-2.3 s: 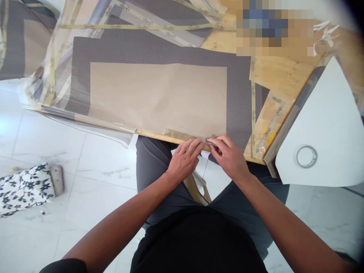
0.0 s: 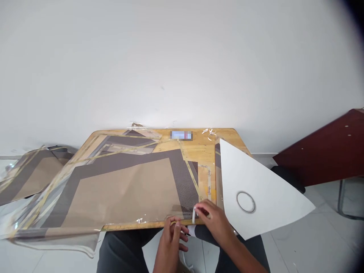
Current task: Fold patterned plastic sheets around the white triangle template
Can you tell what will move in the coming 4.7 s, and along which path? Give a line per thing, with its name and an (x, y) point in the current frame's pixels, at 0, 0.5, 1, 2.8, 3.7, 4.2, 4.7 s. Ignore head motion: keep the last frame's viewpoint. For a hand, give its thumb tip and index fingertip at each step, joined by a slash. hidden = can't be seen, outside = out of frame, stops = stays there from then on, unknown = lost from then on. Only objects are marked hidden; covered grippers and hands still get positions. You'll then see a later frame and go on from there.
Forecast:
tan and gray patterned plastic sheet: (122, 190) (122, 190) (122, 190) (122, 190) (130, 192) (137, 188) (158, 183)
white triangle template: (258, 190) (258, 190) (258, 190) (186, 159) (135, 175) (136, 175) (156, 177)
thin white tape roll: (246, 202) (246, 202) (246, 202) (253, 212) (242, 208) stops
white tape backing strip: (194, 215) (212, 136) (213, 142) stops
right hand: (197, 206)/(195, 208) (210, 142)/(210, 143) (231, 158)/(230, 154) (255, 226)/(253, 219) (211, 225)/(209, 221) (210, 211)/(210, 220) unknown

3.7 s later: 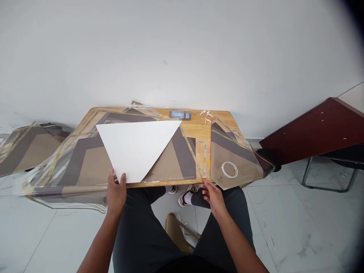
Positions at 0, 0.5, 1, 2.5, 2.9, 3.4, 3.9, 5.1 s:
tan and gray patterned plastic sheet: (135, 158) (139, 158) (158, 157) (179, 155) (177, 154) (177, 153) (178, 151) (177, 149)
white triangle template: (137, 146) (138, 146) (157, 149) (176, 147) (175, 146) (176, 145) stops
left hand: (125, 174)/(117, 169) (125, 180)/(128, 172) (147, 186)/(150, 177) (173, 184)/(175, 182) (173, 184)/(175, 181) (171, 181)/(173, 182) (173, 173)/(173, 175) (174, 174)/(173, 175)
right hand: (204, 181)/(203, 181) (204, 169)/(204, 177) unknown

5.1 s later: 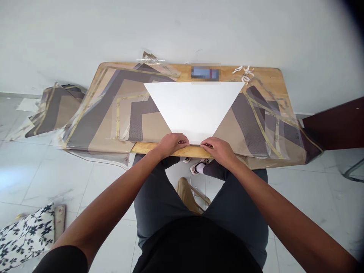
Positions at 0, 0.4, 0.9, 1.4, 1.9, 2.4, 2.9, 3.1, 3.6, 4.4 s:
left hand: (189, 145)/(187, 145) (188, 145)/(187, 146) (187, 153)/(187, 152) (187, 154)/(187, 153) (187, 153)/(187, 152) (187, 153)/(187, 152) (184, 153)/(184, 152) (183, 155)/(184, 153) (183, 154)/(183, 153) (183, 153)/(186, 148)
right hand: (203, 146)/(201, 147) (202, 146)/(200, 147) (201, 154)/(199, 154) (201, 154)/(199, 153) (200, 154)/(198, 153) (200, 155)/(197, 153) (198, 153)/(195, 153) (198, 154)/(193, 153) (198, 154)/(194, 154) (195, 150)/(186, 133)

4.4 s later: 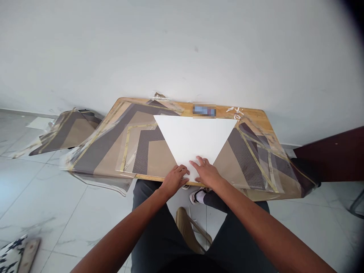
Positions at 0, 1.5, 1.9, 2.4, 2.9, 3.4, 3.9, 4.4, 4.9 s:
tan and gray patterned plastic sheet: (195, 152) (192, 150) (202, 150) (206, 149) stops
left hand: (188, 180)/(190, 176) (148, 170)/(148, 173) (177, 146)/(177, 147) (195, 144)/(196, 145) (198, 145)/(199, 146) (198, 148)/(201, 148) (188, 150)/(193, 146) (183, 168)/(183, 150) (187, 174)/(191, 165)
right hand: (198, 178)/(191, 161) (194, 182)/(184, 156) (195, 181)/(185, 158) (195, 178)/(193, 160) (195, 178)/(195, 161) stops

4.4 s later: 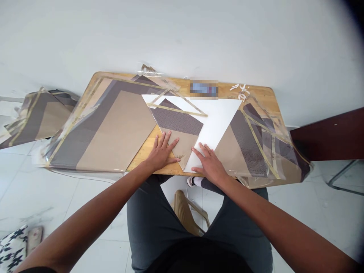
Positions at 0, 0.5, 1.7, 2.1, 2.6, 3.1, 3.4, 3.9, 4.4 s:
left hand: (179, 159)/(178, 139) (184, 165)/(188, 155) (185, 170)/(187, 169) (188, 166)/(187, 166) (190, 163)/(186, 164) (189, 164)/(186, 165) (187, 170)/(187, 170) (186, 169)/(190, 157) (186, 168)/(191, 156)
right hand: (193, 167)/(192, 149) (193, 168)/(193, 148) (199, 173)/(198, 169) (203, 167)/(200, 169) (203, 164)/(201, 165) (203, 166)/(201, 167) (201, 175)/(199, 174) (199, 166)/(201, 147) (199, 166)/(200, 147)

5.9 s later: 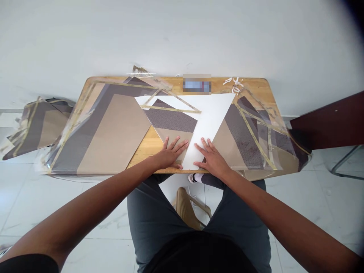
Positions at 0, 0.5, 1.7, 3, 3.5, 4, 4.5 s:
tan and gray patterned plastic sheet: (197, 132) (197, 131) (204, 128) (184, 126) stops
left hand: (183, 168)/(189, 145) (182, 167)/(190, 146) (181, 168)/(189, 145) (183, 169)/(185, 151) (183, 170)/(185, 152) (183, 170)/(185, 152) (183, 169)/(187, 148)
right hand: (195, 163)/(195, 145) (195, 162)/(195, 144) (248, 119)/(251, 131) (173, 117)/(175, 122) (172, 118)/(174, 123) (171, 119)/(173, 122) (170, 121)/(173, 122)

